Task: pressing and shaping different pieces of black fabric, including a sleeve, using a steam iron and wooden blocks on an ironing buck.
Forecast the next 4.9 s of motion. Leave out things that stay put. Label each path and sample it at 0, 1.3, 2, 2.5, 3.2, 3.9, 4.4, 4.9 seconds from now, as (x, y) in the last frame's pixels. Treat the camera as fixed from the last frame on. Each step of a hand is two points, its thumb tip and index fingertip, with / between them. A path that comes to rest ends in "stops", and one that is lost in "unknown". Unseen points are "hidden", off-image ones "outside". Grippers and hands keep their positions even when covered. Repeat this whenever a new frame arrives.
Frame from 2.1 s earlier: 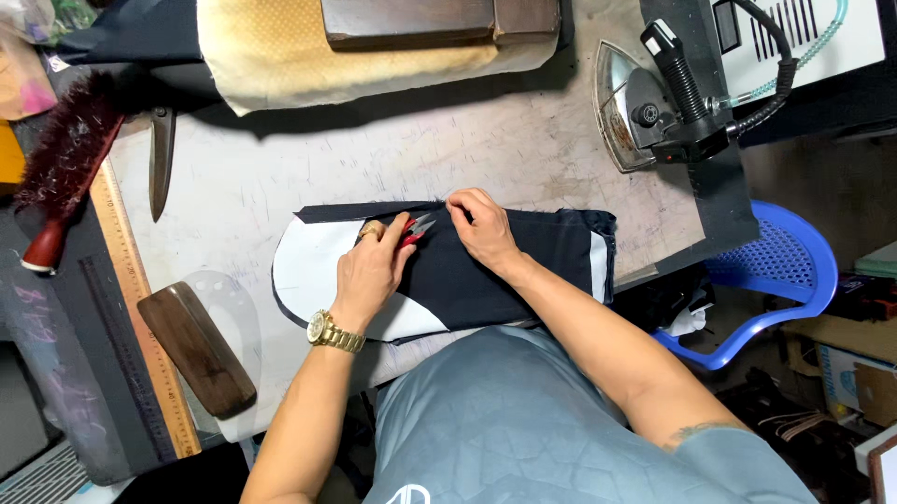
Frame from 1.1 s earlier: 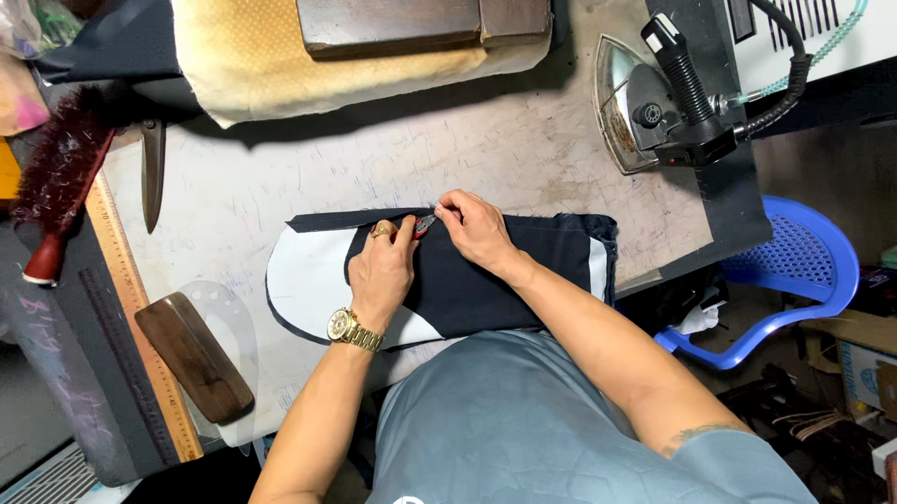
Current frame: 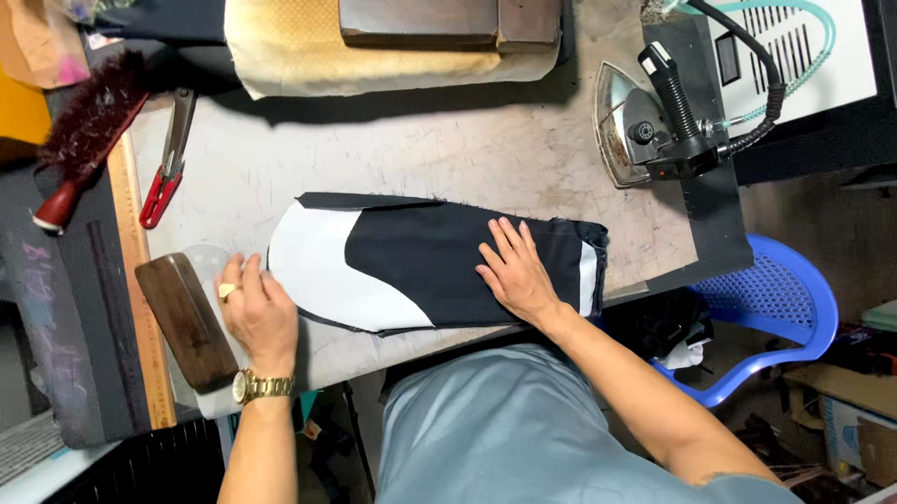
steam iron: (652, 126) (669, 151) (444, 247) (400, 253) (469, 218) (486, 217) (369, 248) (464, 224)
dark brown wooden block: (186, 322) (405, 253) (268, 320) stops
left hand: (265, 273)/(260, 255) (403, 286)/(403, 249) (290, 337)/(262, 332) stops
right hand: (475, 265)/(479, 243) (666, 126)/(680, 136) (413, 254)/(441, 242) (368, 273)/(400, 254) (446, 232)/(477, 212) (471, 234)/(499, 214) (332, 278)/(363, 253) (439, 243)/(470, 219)

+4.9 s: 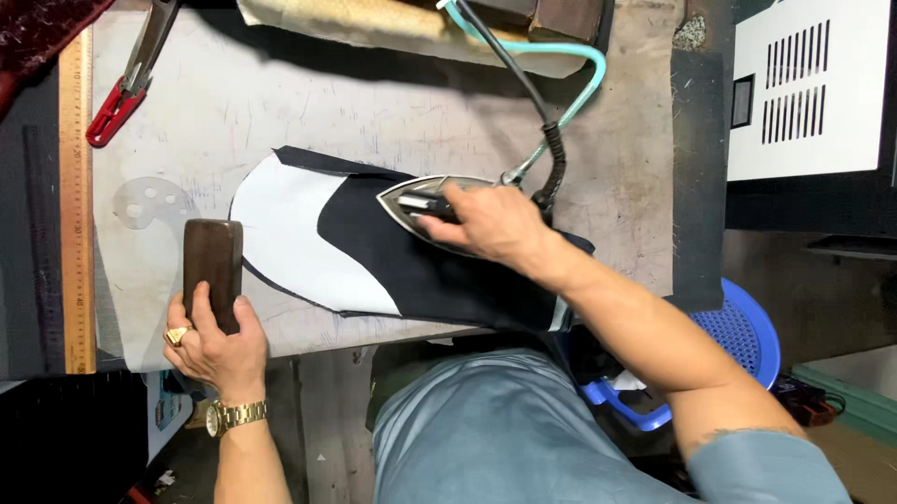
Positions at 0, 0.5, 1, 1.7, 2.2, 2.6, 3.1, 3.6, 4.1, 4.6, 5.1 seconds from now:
black sleeve with white interfacing: (409, 255) (409, 255) (409, 255) (419, 249) (438, 202) (426, 211) (428, 205) (427, 209) (424, 212) (457, 200) (368, 251)
steam iron: (451, 213) (632, 171) (659, 169) stops
dark brown wooden block: (212, 279) (502, 239) (411, 233) (153, 206) stops
left hand: (235, 298)/(206, 286) (502, 260)/(517, 237) (419, 259)/(425, 233) (342, 186)/(342, 142) (234, 189)/(246, 187) (235, 269)/(255, 251) (320, 244)/(333, 218) (305, 277)/(311, 289) (312, 231)/(298, 251) (466, 248)/(468, 233) (329, 332)/(346, 305)
right hand: (422, 228)/(459, 209) (626, 161)/(654, 136) (485, 271)/(493, 245) (528, 244)/(544, 217) (601, 255)/(605, 242) (522, 268)/(530, 256) (474, 273)/(478, 263) (667, 237)/(678, 222) (650, 201)/(665, 187) (453, 210)/(458, 183) (521, 292)/(539, 268)

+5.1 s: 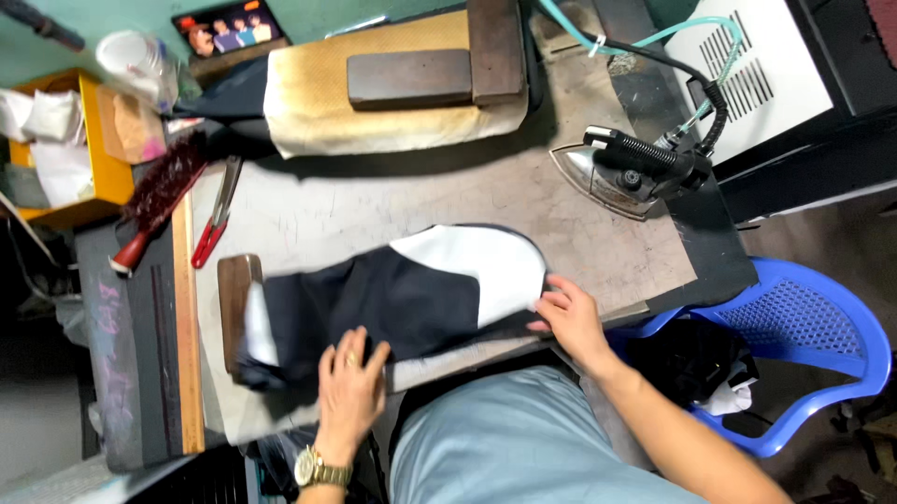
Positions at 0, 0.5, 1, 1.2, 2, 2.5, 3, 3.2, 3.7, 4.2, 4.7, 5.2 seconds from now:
black sleeve with white interfacing: (399, 301) (529, 275) stops
grey-brown wooden block: (409, 78) (423, 49) (324, 35) (354, 130) (322, 150) stops
reddish-brown wooden block: (496, 49) (506, 12) outside (549, 157) (604, 249) stops
scorched yellow press cloth: (392, 101) (392, 101) (392, 101) (392, 101) (392, 101) (392, 116) (410, 273) stops
dark padded ironing buck: (535, 70) (535, 70) (535, 70) (535, 70) (535, 70) (535, 70) (400, 59) (403, 82) (422, 78) (414, 71) stops
plain black fabric piece: (227, 95) (227, 95) (227, 95) (227, 95) (227, 95) (227, 95) (375, 88) (380, 108) (386, 129) (391, 127) (402, 121) (367, 161)
left hand: (378, 374)/(387, 345) (410, 120)/(414, 83) (316, 117)/(292, 80) (341, 232)/(328, 187) (340, 202)/(349, 222) (336, 264)/(327, 282) (243, 104)/(260, 119) (264, 134)/(260, 144) (328, 157)/(317, 132) (397, 169)/(388, 137) (223, 120)/(237, 110) (254, 91)/(252, 100)
right hand: (535, 304)/(549, 282) (482, 66)/(496, 46) (484, 80)/(482, 49) (543, 219)/(534, 195) (525, 195)/(531, 190) (496, 192)/(500, 210) (539, 94)/(543, 101) (549, 146)/(549, 144) (512, 154)/(508, 149) (514, 157)/(512, 159) (574, 93)/(570, 86) (527, 86)/(535, 73)

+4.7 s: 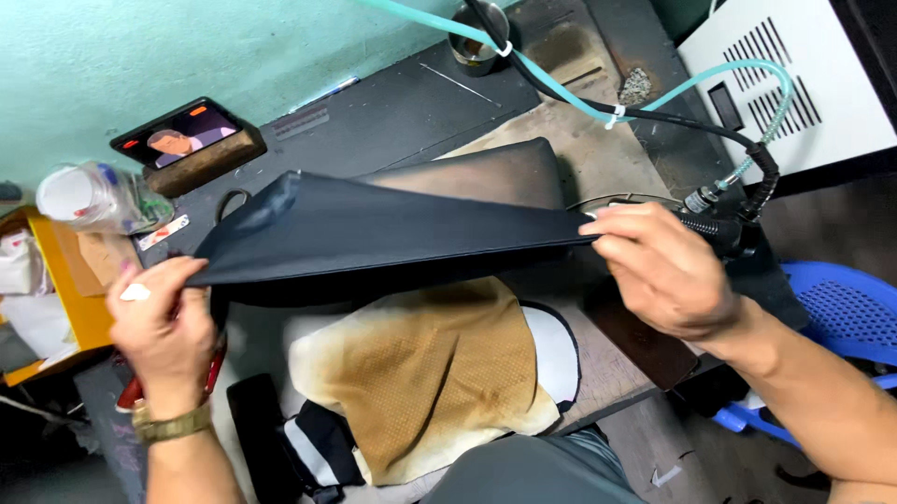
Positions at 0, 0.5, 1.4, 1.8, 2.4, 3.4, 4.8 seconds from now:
scorched yellow press cloth: (428, 378) (428, 378) (428, 378) (428, 378) (428, 378) (434, 395) (430, 311)
dark padded ironing buck: (406, 210) (406, 210) (370, 225) (391, 237) (398, 246) stops
plain black fabric piece: (392, 231) (356, 257) (349, 246) (356, 260) (333, 231) (120, 225) (120, 225)
left hand: (191, 281)/(204, 268) (220, 218)/(219, 224) (229, 217)/(228, 206) (252, 249)/(251, 239) (303, 256)/(301, 220) (310, 441)/(308, 459) (311, 346)/(306, 320)
right hand: (605, 253)/(599, 247) (530, 163)/(537, 142) (481, 194)/(481, 174) (503, 188)/(508, 160) (467, 226)/(471, 200) (508, 327)/(504, 323) (513, 230)/(513, 222)

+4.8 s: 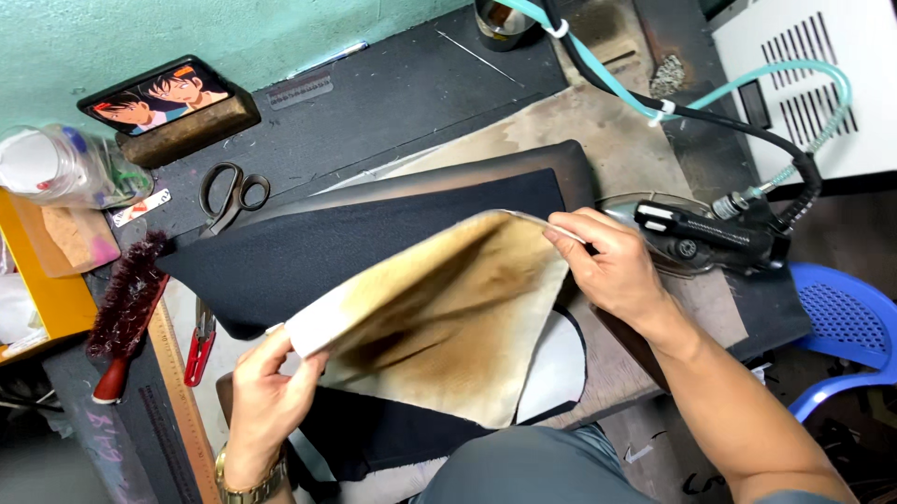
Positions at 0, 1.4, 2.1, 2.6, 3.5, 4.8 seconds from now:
steam iron: (687, 238) (678, 232) (705, 221) (484, 220) (481, 221) (452, 217)
scorched yellow press cloth: (448, 311) (416, 253) (419, 255) (420, 268) stops
plain black fabric piece: (336, 245) (336, 245) (336, 245) (336, 245) (304, 250) (224, 280)
left hand: (321, 347)/(314, 318) (237, 244)/(221, 231) (259, 228)/(247, 211) (330, 291)/(321, 281) (267, 215)/(262, 232) (317, 279)/(298, 229)
right hand: (549, 233)/(549, 223) (674, 235)/(702, 214) (715, 204)/(713, 191) (454, 246)/(472, 204) (459, 265)/(469, 206) (407, 251)/(451, 216)

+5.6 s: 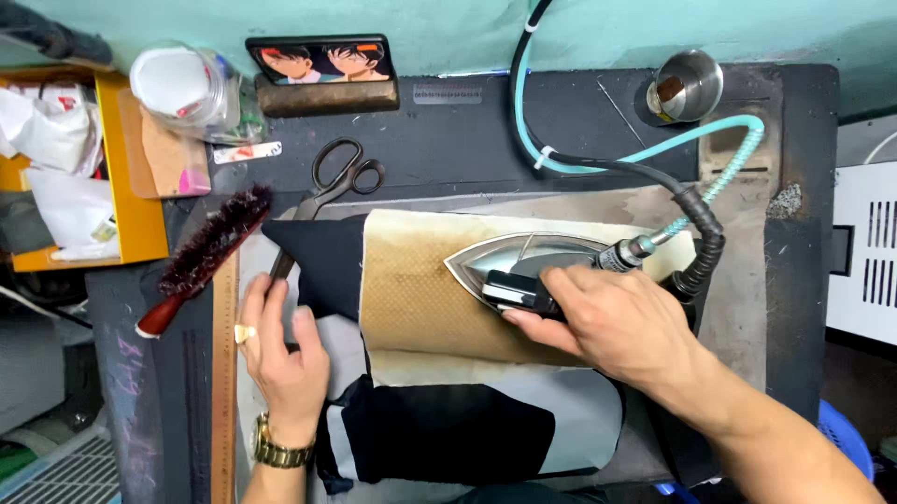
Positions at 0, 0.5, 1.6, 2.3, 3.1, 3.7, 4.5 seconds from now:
steam iron: (540, 280) (448, 275) (481, 268) (494, 282) (505, 284) (531, 301) (616, 309)
dark brown wooden block: (300, 391) (287, 392) (288, 392) (279, 418) (279, 418) (279, 418) hidden
grey-brown wooden block: hidden hidden hidden hidden hidden (222, 421) (433, 260)
left hand: (294, 310)/(281, 284) (302, 403)/(261, 389) (317, 400)/(270, 384) (344, 484)/(349, 472) (428, 372)/(403, 342) (222, 480)/(198, 420) (429, 295)/(433, 250)
right hand: (515, 320)/(576, 303) (396, 297)/(456, 267) (441, 266)/(508, 258) (450, 263)/(518, 249) (451, 269)/(509, 235) (487, 283)/(536, 269) (580, 310)/(631, 296)

